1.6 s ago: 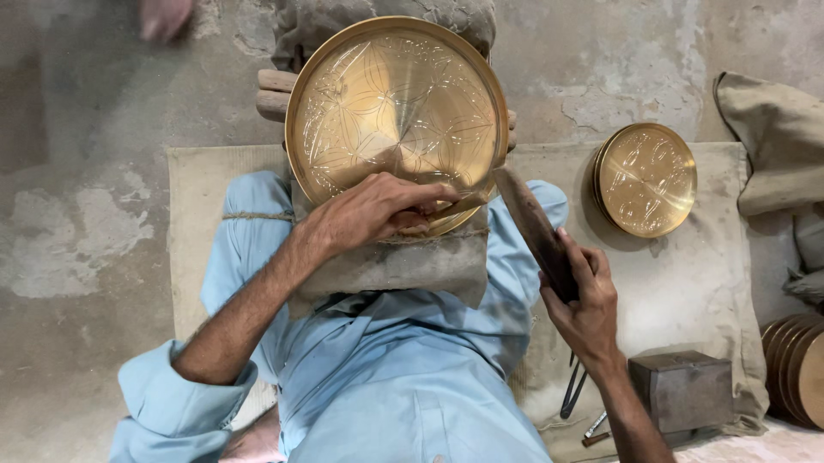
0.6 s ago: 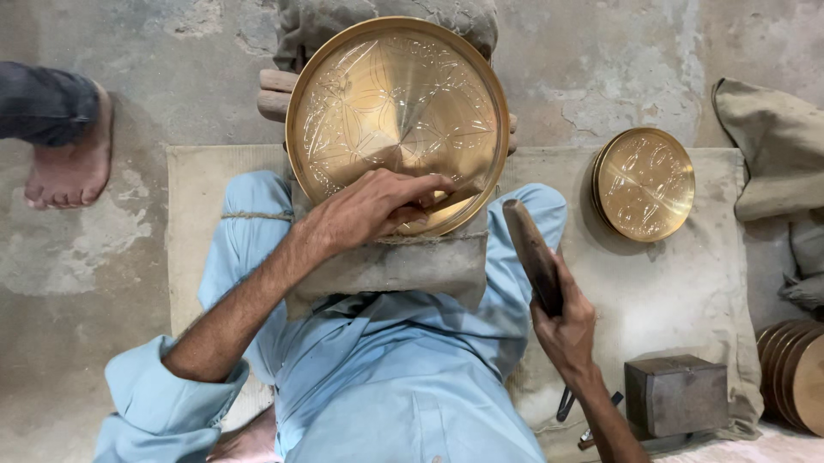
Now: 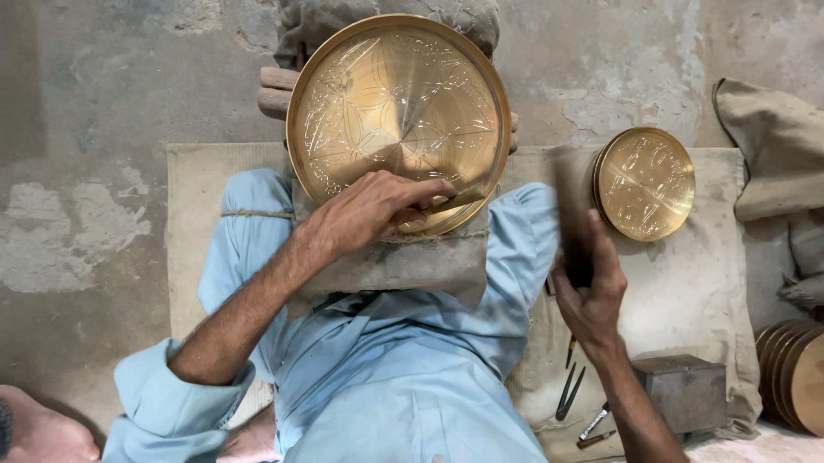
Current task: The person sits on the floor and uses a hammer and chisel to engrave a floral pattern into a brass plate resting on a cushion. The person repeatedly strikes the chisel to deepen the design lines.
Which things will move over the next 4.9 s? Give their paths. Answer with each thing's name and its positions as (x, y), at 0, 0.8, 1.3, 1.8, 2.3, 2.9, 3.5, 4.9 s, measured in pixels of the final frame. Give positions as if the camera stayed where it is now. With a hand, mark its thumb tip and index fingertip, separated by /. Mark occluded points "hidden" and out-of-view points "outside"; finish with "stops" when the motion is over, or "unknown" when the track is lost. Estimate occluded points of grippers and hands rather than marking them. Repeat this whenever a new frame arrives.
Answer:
wooden mallet stick: (574, 221) (555, 110) (523, 94) (546, 110) (591, 192) (619, 192) (489, 156) (493, 170)
small engraving chisel: (453, 203) (414, 174) (404, 172) (419, 175) (444, 196) (369, 159) (376, 160) (388, 169)
left hand: (416, 219)/(450, 186) (414, 209)/(408, 163) (414, 205)/(395, 156) (419, 210)/(415, 158) (417, 223)/(441, 181) (373, 193)/(362, 135) (373, 192)/(372, 144) (378, 200)/(385, 150)
right hand: (558, 256)/(596, 211) (561, 183)/(577, 103) (546, 172)/(550, 85) (562, 181)/(573, 99) (565, 242)/(606, 189) (496, 240)/(516, 216) (520, 209)/(517, 146) (533, 224)/(523, 157)

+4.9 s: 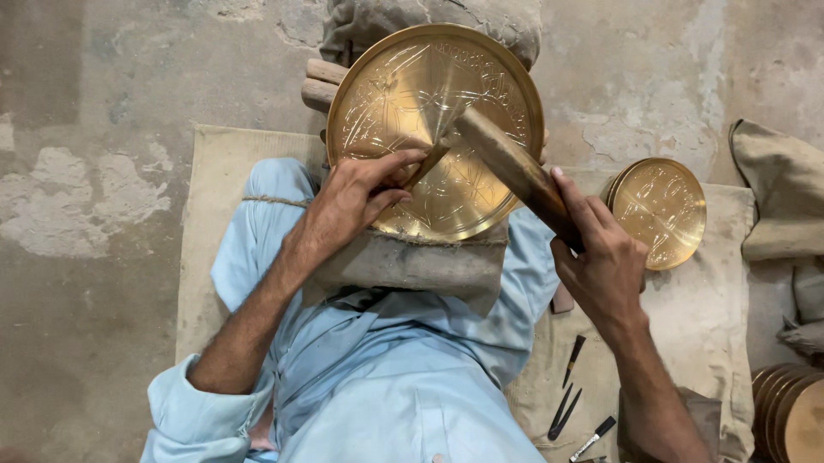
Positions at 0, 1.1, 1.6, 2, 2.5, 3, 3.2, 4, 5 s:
wooden mallet stick: (525, 180) (529, 248) (526, 209) (532, 151) (475, 66) (516, 121) (509, 116) (525, 119) (579, 71)
small engraving chisel: (424, 168) (434, 178) (432, 176) (411, 157) (369, 159) (356, 160) (355, 163) (376, 152) (389, 143)
left hand: (409, 198)/(423, 149) (406, 197)/(435, 162) (405, 198)/(434, 159) (401, 188)/(406, 139) (385, 184)/(360, 147) (383, 182)/(348, 157) (383, 181)/(350, 159) (391, 183)/(367, 144) (403, 185)/(386, 120)
right hand: (558, 238)/(560, 170) (531, 298)/(556, 242) (552, 260)/(558, 202) (548, 212)/(553, 133) (530, 130)/(517, 46) (535, 125)/(476, 96) (526, 114)/(467, 85) (548, 130)/(501, 87) (541, 125)/(579, 95)

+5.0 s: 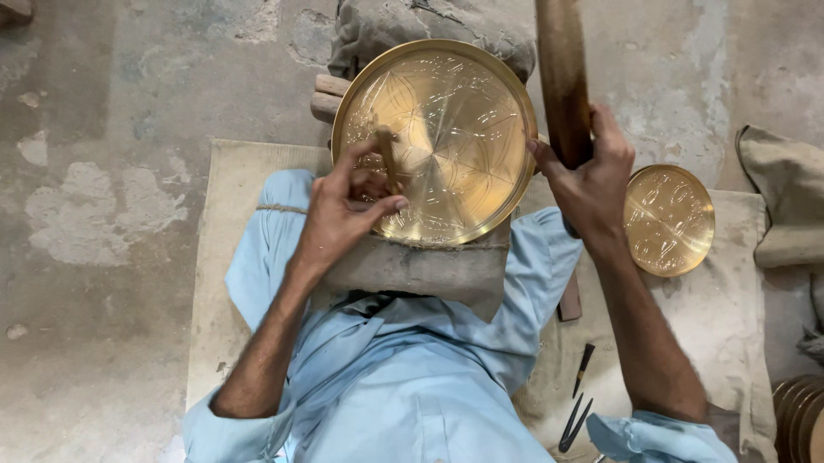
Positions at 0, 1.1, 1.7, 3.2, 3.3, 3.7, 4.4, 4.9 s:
wooden mallet stick: (565, 90) (537, 196) (564, 217) (529, 250) (572, 261) (528, 260) (534, 238) (538, 210)
small engraving chisel: (389, 162) (449, 189) (456, 201) (456, 215) (459, 219) (455, 211) (449, 209) (433, 195)
left hand: (403, 201)/(385, 141) (433, 217)/(449, 174) (432, 223)/(456, 184) (426, 226)/(460, 201) (423, 226)/(460, 206) (426, 213)/(457, 196) (414, 227)/(448, 191) (415, 221)/(433, 177)
right hand: (532, 141)/(566, 112) (564, 249)/(567, 187) (555, 262)/(582, 204) (545, 293)/(564, 247) (544, 293)/(574, 251) (539, 303)/(554, 257) (548, 274)/(567, 227) (550, 257)/(564, 201)

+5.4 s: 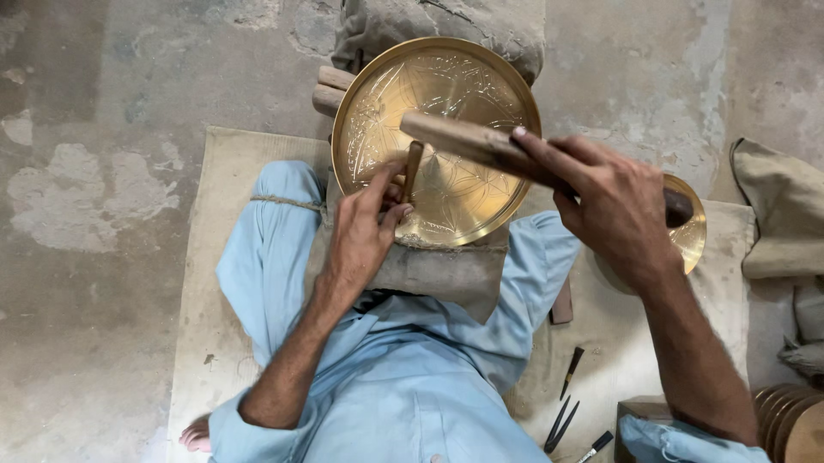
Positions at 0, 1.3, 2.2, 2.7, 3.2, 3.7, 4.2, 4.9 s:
wooden mallet stick: (530, 162) (494, 112) (541, 161) (563, 176) (565, 191) (556, 197) (551, 208) (567, 180)
small engraving chisel: (411, 175) (383, 185) (410, 180) (426, 178) (432, 177) (444, 183) (447, 187) (448, 191)
left hand: (411, 206)/(403, 160) (404, 205)/(374, 178) (416, 213)/(405, 166) (427, 214)/(422, 163) (430, 213)/(427, 162) (430, 212)/(441, 166) (431, 216)/(448, 170) (425, 220)/(443, 174)
right hand: (552, 187)/(525, 134) (537, 139)/(493, 95) (562, 183)/(535, 130) (588, 200)/(564, 146) (582, 209)/(560, 160) (576, 227)/(578, 160) (570, 251)/(567, 188) (569, 240)/(576, 179)

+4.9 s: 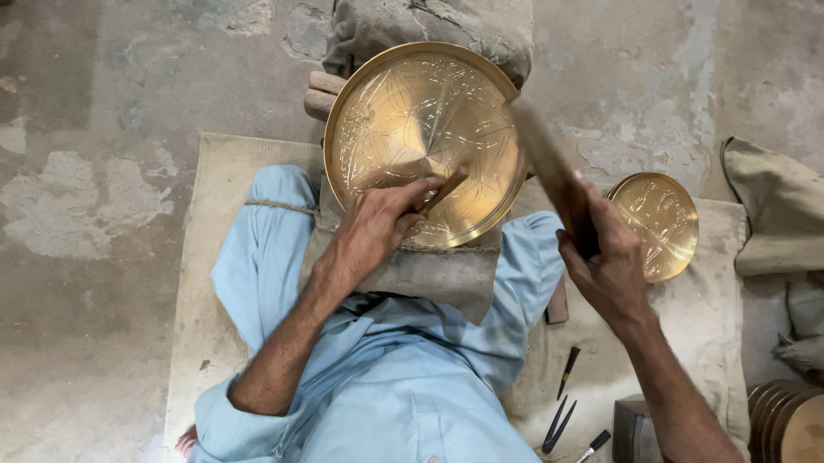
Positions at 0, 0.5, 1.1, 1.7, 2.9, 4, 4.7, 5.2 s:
wooden mallet stick: (559, 183) (498, 115) (538, 142) (518, 127) (598, 233) (537, 237) (525, 246) (546, 201)
small engraving chisel: (442, 194) (395, 180) (390, 182) (389, 182) (462, 205) (455, 202) (455, 212) (404, 175)
left hand: (419, 223)/(437, 178) (408, 207)/(386, 168) (409, 207)/(377, 170) (412, 205)/(385, 182) (430, 225)/(464, 190) (421, 224)/(456, 188) (413, 226)/(454, 200) (414, 205)/(395, 164)
right hand: (562, 242)/(567, 181) (543, 160)/(515, 101) (563, 152)/(506, 113) (550, 140)/(490, 85) (558, 268)/(590, 220) (548, 276)/(563, 223) (542, 289)/(559, 238) (557, 247)/(568, 192)

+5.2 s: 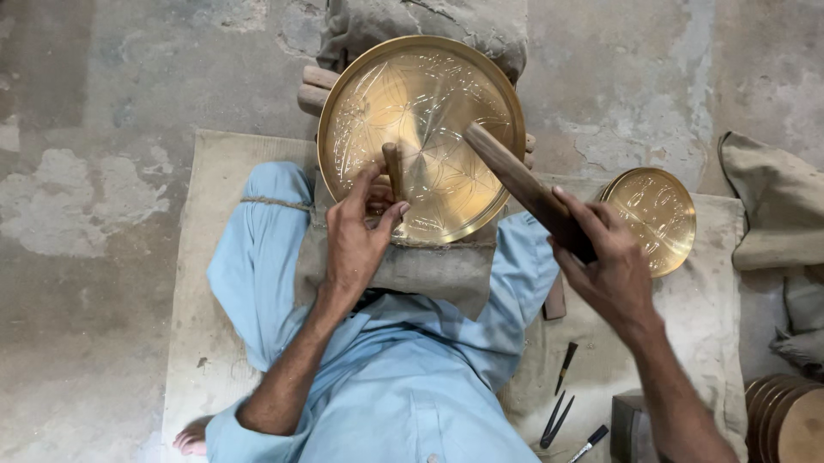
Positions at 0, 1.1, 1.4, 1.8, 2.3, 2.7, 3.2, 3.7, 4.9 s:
wooden mallet stick: (538, 199) (529, 137) (528, 136) (535, 135) (535, 141) (503, 121) (573, 181) (550, 257) (544, 199)
small engraving chisel: (395, 175) (379, 184) (379, 184) (383, 186) (396, 180) (416, 181) (442, 196) (456, 219) (433, 188)
left hand: (406, 206)/(386, 165) (401, 206)/(371, 176) (402, 206)/(374, 176) (407, 208)/(378, 181) (412, 211)/(388, 169) (418, 218)/(409, 165) (423, 222)/(442, 181) (420, 231)/(458, 205) (419, 217)/(432, 174)
right hand: (550, 246)/(560, 190) (529, 136)/(477, 101) (537, 134)/(476, 114) (532, 137)/(479, 102) (541, 149)/(489, 111) (549, 191)/(525, 123) (556, 241)/(572, 180) (544, 279)/(571, 228) (566, 236)/(562, 179)

